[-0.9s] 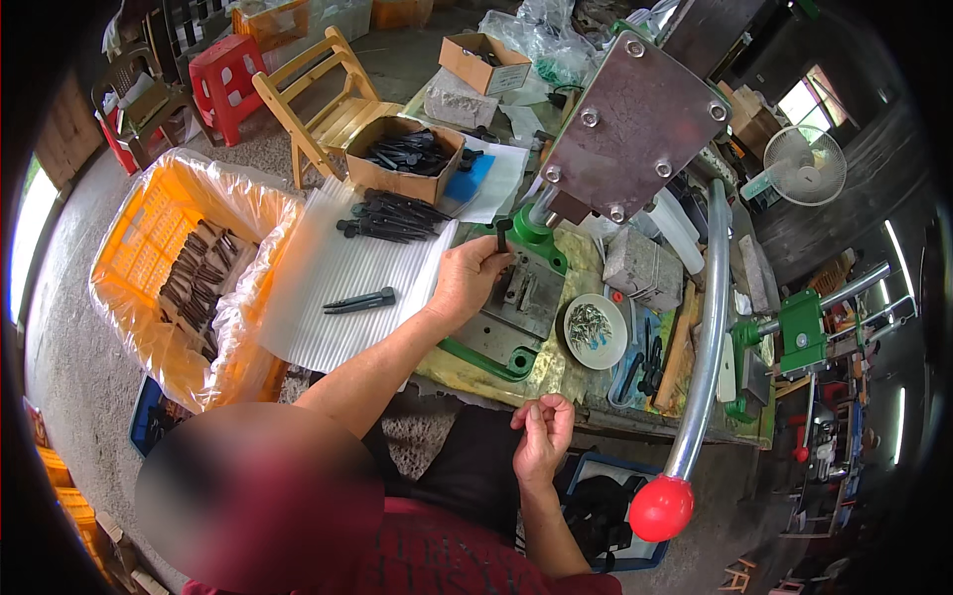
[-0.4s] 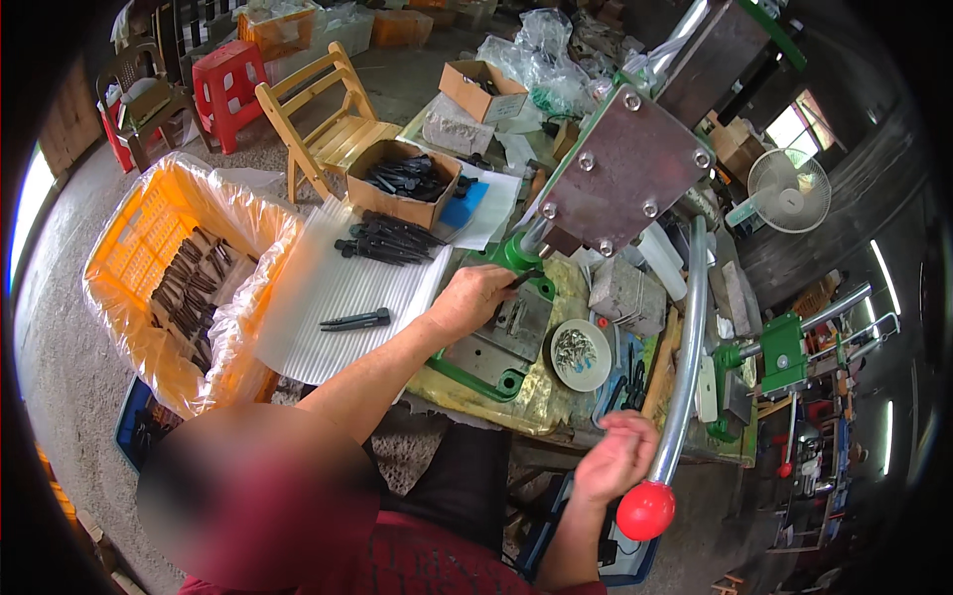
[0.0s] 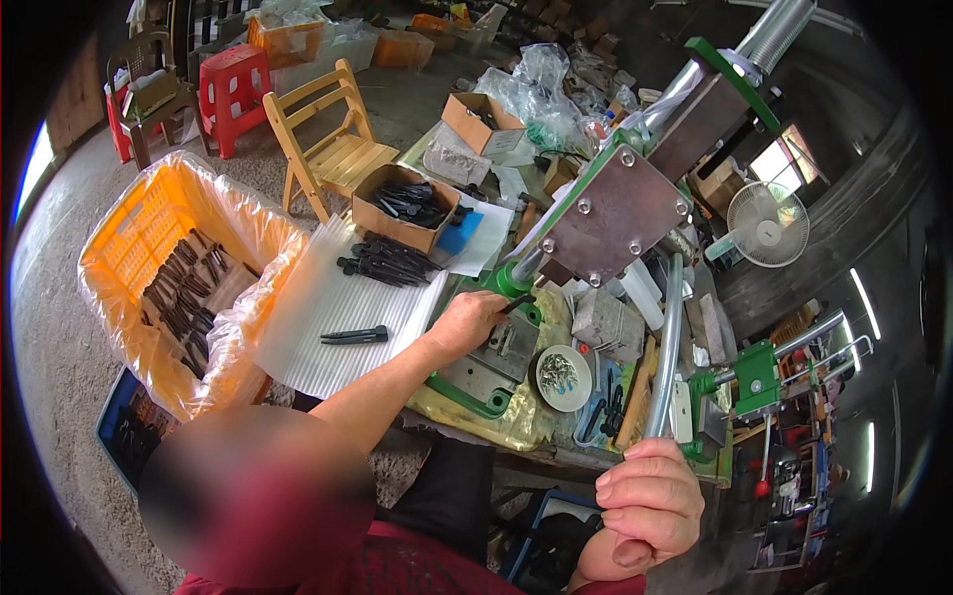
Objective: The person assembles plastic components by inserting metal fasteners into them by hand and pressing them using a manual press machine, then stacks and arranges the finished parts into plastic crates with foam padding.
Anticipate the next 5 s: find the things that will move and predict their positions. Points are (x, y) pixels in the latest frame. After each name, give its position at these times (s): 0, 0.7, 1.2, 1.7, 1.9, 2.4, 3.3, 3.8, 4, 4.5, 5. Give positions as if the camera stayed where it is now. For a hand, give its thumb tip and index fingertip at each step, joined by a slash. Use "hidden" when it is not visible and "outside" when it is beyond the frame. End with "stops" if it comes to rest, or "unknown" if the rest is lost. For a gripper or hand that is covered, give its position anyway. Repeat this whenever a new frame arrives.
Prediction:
black plastic stick with round head: (515, 303) (512, 302) (516, 304) (466, 279) (429, 282) (363, 314) (355, 329) stops
steel press lever with red knob: (666, 372) (664, 363) (629, 361) (661, 379) stops
black plastic stick with round head: hidden hidden hidden hidden hidden hidden hidden (410, 301) (444, 370) (452, 409) (468, 414)
left hand: (502, 315)/(502, 306) (502, 314)/(503, 304) (503, 315)/(500, 306) (477, 299)/(476, 305) (448, 297)/(451, 302) (353, 322)/(353, 314) (380, 276)/(385, 269) (389, 302)/(394, 294) (419, 368)/(423, 359) (447, 421)/(458, 396) (473, 422)/(481, 414)
right hand: (614, 574)/(612, 522) (649, 537)/(633, 511) (532, 463)/(548, 470) (674, 533)/(679, 490) (618, 472)/(611, 456) (523, 449)/(516, 448) (503, 447)/(497, 443) (491, 439)/(487, 436) (492, 416)/(491, 407) (495, 421)/(484, 426) (493, 429)/(480, 441)

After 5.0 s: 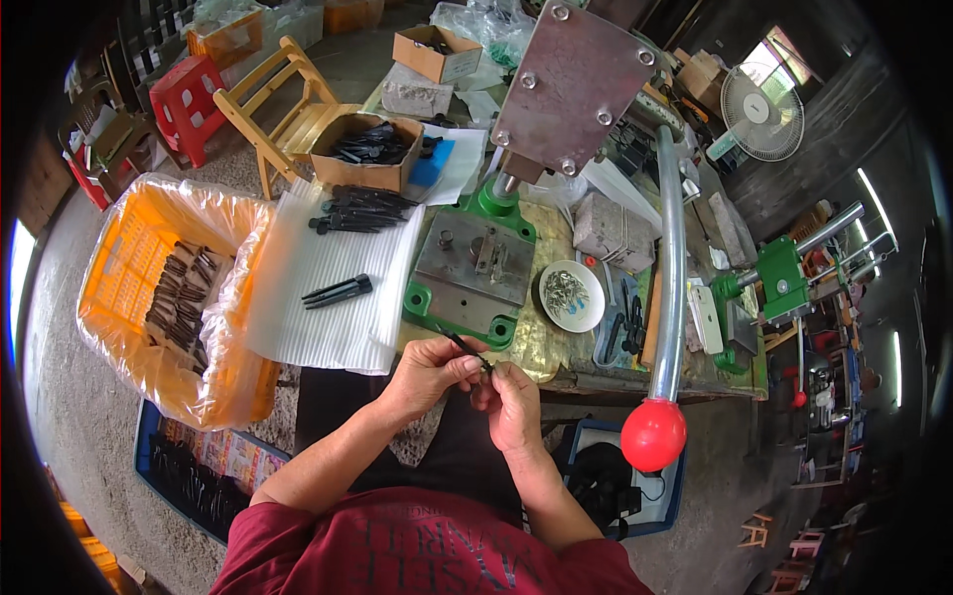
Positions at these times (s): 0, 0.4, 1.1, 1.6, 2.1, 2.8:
black plastic stick with round head: (471, 353) (461, 341) (455, 352) (455, 354) (460, 350) (447, 327)
left hand: (476, 360)/(484, 350) (475, 349)/(479, 350) (463, 360)/(468, 361) (462, 362)/(466, 364) (470, 358)/(473, 357) (458, 338)/(467, 333)
right hand: (501, 364)/(490, 380) (553, 347)/(548, 347) (575, 311)/(578, 310) (579, 310)/(581, 307) (579, 311)/(586, 300) (493, 364)/(504, 346)

